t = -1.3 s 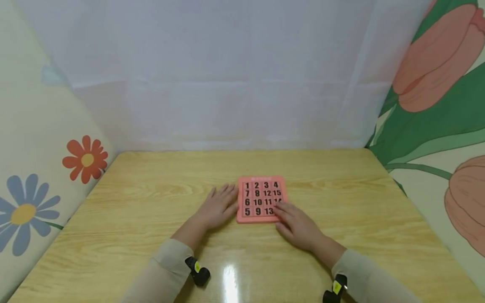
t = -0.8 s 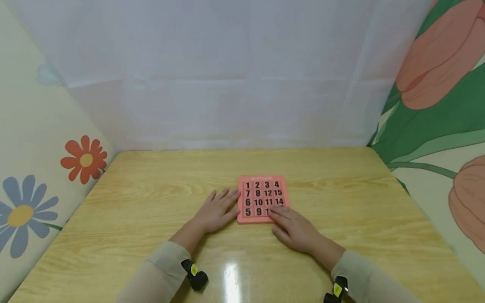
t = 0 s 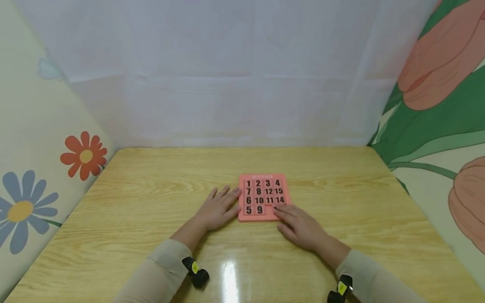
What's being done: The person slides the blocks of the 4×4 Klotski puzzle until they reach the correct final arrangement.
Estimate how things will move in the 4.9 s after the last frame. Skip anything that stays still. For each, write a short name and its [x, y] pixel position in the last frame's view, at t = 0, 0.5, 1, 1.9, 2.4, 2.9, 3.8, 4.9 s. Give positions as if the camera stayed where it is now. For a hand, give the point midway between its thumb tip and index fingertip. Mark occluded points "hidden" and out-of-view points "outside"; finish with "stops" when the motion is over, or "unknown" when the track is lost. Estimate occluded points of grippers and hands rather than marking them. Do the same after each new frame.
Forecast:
pink number 9 tile: [260, 210] [260, 210] [260, 210] [269, 210] [270, 210] hidden hidden hidden
pink number 5 tile: [249, 210] [249, 210] [249, 210] [249, 210] [249, 210] [249, 210] [259, 210] hidden
right hand: [260, 217] [263, 216] [248, 217] [251, 217] [254, 217] [236, 217] [243, 217] [233, 208]

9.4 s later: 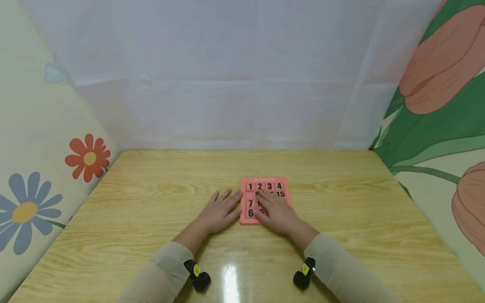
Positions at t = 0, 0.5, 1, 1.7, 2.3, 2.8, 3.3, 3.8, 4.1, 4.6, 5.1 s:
pink number 12 tile: [271, 195] [271, 195] [271, 195] [271, 195] [265, 195] [260, 195] stops
right hand: [239, 202] [235, 202] [234, 201] [249, 200] [246, 201] [241, 201] [240, 200] [258, 198] [263, 198] [260, 199] [254, 199]

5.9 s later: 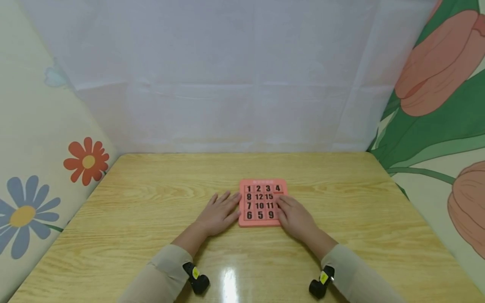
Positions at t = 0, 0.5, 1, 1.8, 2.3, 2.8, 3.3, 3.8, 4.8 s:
right hand: [260, 203] [262, 209] [261, 206] [260, 201] [261, 203] [265, 214] [264, 220] [262, 216] [259, 213]

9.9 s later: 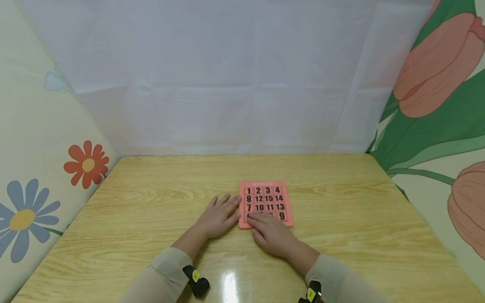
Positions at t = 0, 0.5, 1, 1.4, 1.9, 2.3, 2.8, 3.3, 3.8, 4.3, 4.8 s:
pink number 6 tile: [249, 217] [256, 217] [260, 217] [260, 217] hidden hidden hidden hidden hidden hidden hidden
pink number 7 tile: [249, 208] [249, 208] [249, 208] [249, 208] [249, 208] [249, 209] [249, 215] stops
right hand: [234, 223] [240, 222] [244, 222] [244, 221] [236, 212] [234, 212] [235, 219] [237, 222] [238, 209] [232, 205] [233, 208]

